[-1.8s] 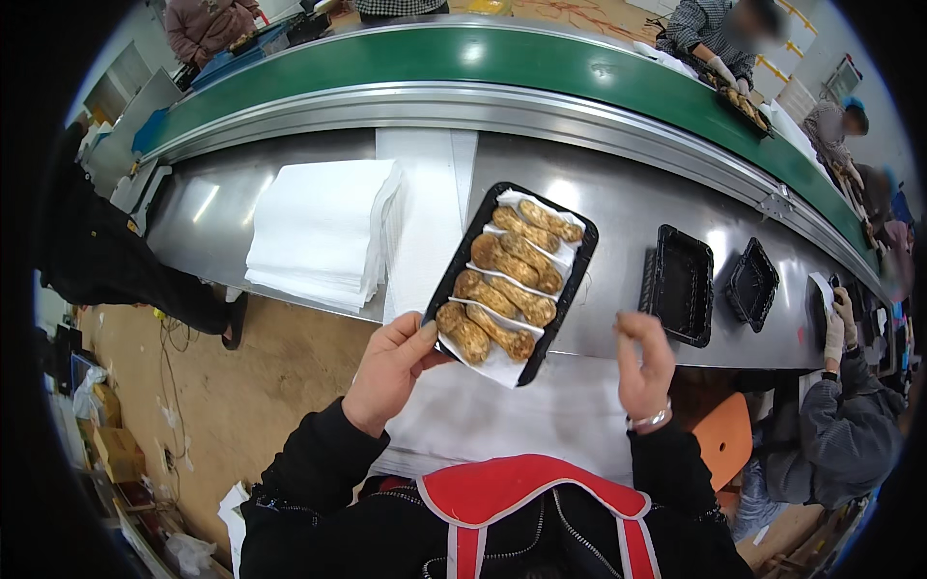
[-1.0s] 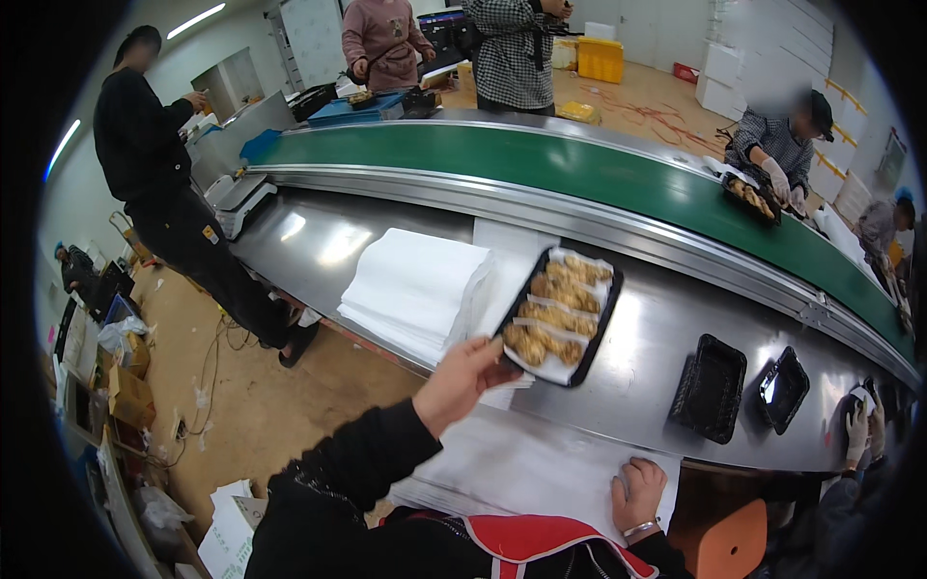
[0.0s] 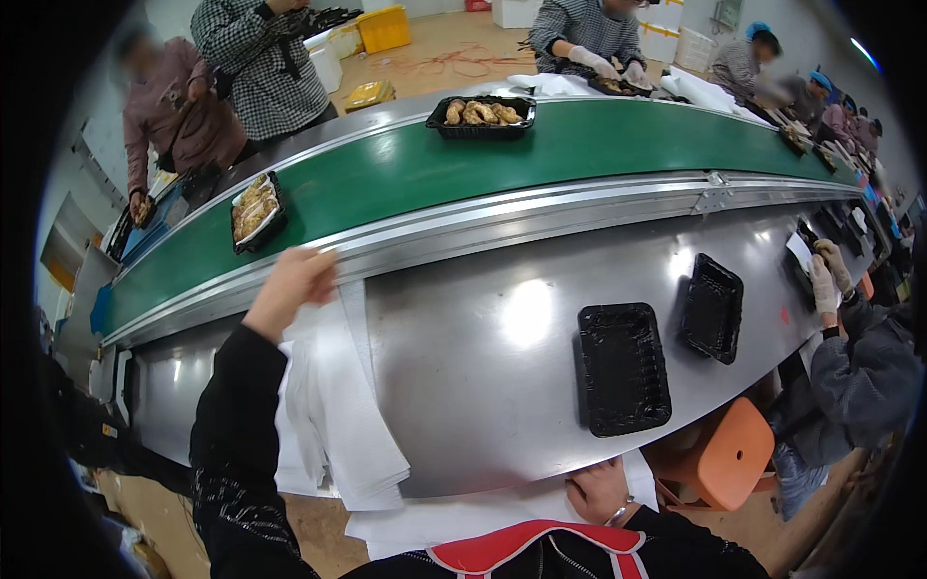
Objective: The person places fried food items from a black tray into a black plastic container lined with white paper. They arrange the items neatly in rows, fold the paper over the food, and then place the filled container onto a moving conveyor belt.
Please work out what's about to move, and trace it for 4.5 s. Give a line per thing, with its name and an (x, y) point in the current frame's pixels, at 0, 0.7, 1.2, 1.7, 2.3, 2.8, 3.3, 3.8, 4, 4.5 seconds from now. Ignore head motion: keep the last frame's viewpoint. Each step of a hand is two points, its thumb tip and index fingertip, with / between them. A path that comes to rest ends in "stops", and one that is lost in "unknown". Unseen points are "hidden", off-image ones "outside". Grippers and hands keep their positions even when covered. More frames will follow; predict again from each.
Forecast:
black tray of loose food pieces: (482, 116) (429, 149) (504, 379) (507, 430) (507, 430) (507, 430) (507, 430) (595, 380) (618, 396) (618, 396)
empty black plastic tray: (624, 368) (624, 368) (624, 368) (624, 368) (624, 368) (629, 372) (617, 327) (428, 417) (484, 424) (475, 453)
stack of large white paper sheets: (492, 514) (492, 514) (492, 514) (493, 512) (493, 531) (524, 532) (518, 536) stops
left hand: (335, 248)/(332, 273) (442, 182)/(429, 176) (478, 424)/(479, 414) (464, 536)/(441, 509) (382, 567)/(354, 550) (490, 562)/(491, 533) (482, 513)/(473, 478) (556, 424)/(547, 384) (557, 494)/(568, 456) (434, 537)/(425, 516)
right hand: (567, 488)/(564, 472) (569, 484)/(564, 473) (561, 486)/(559, 478) (589, 473)/(601, 445) (612, 506)/(627, 484) (601, 413)/(614, 358) (627, 359)/(628, 355) (469, 470)/(473, 433) (470, 474)/(466, 424) (581, 501)/(590, 478)

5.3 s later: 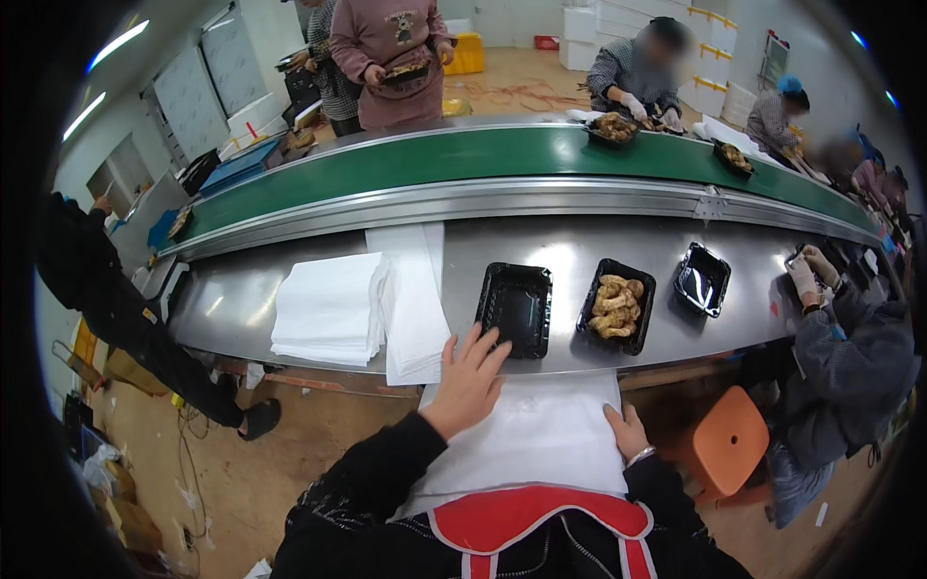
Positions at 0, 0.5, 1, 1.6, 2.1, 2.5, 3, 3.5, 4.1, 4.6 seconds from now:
white paper liner sheet: hidden hidden (518, 428) (446, 442) (436, 438) (472, 470) (536, 385) (517, 417) (492, 425) (400, 429)
stack of large white paper sheets: (529, 434) (541, 437) (542, 432) (513, 476) stops
left hand: (499, 380)/(507, 347) (401, 432)/(416, 434) (398, 442)/(400, 440) (366, 437)/(367, 440) (338, 410)/(335, 401) (465, 456)/(461, 423) (484, 424)/(455, 350) (500, 375)/(508, 353) (454, 359)/(456, 331) (338, 320)/(337, 291)
right hand: (606, 408)/(619, 404) (627, 421)/(644, 407) (463, 451)/(465, 426) (472, 435)/(476, 436) (475, 433)/(477, 428) (467, 447)/(432, 380) (563, 379)/(568, 356) (534, 405)/(521, 336) (507, 509)/(447, 334) (454, 508)/(420, 475)

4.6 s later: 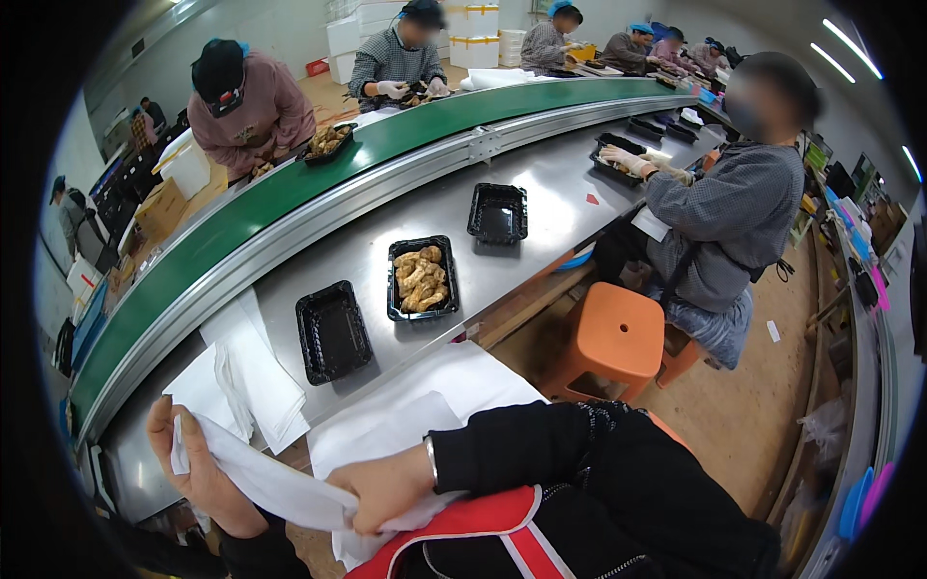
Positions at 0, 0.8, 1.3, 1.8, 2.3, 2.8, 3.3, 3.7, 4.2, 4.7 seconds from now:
white paper liner sheet: (275, 485) (404, 483) (460, 451) (442, 448) (378, 474) (370, 421) (347, 374) (332, 388) (317, 392) (312, 384)
left hand: (180, 416)/(170, 394) (352, 511)/(355, 472) (388, 498)/(386, 474) (389, 480)/(388, 457) (330, 481)/(328, 472) (335, 457)/(328, 440) (364, 389)/(350, 362) (312, 366)/(302, 349) (337, 400)/(331, 373) (341, 401)/(323, 366)
right hand: (366, 532)/(327, 518) (460, 489)/(438, 476) (427, 343)/(423, 317) (401, 433)/(373, 386) (426, 479)/(413, 476) (420, 417)/(414, 410) (340, 372)/(328, 355) (350, 420)/(327, 365) (348, 452)/(332, 372) (353, 440)/(326, 354)

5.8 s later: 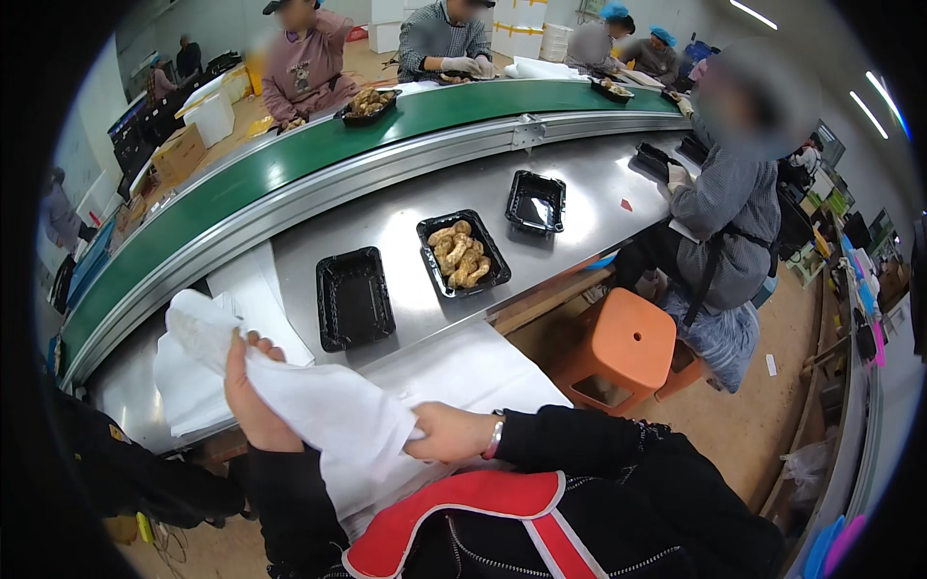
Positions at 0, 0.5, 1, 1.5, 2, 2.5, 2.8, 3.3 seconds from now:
white paper liner sheet: (311, 398) (316, 391) (332, 338) (310, 330) (336, 333) (340, 318) (359, 271) (348, 287)
left hand: (242, 333)/(252, 336) (298, 324)/(314, 332) (322, 362)/(337, 331) (313, 345)/(331, 322) (307, 336)/(322, 314) (332, 318)/(330, 300) (352, 272)/(320, 249) (353, 301)/(316, 264)
right hand: (409, 444)/(395, 432) (368, 422)/(330, 409) (363, 387)/(343, 354) (358, 393)/(344, 370) (370, 326)/(366, 342) (382, 303)/(370, 314) (375, 260)/(381, 241) (362, 294)/(349, 274)

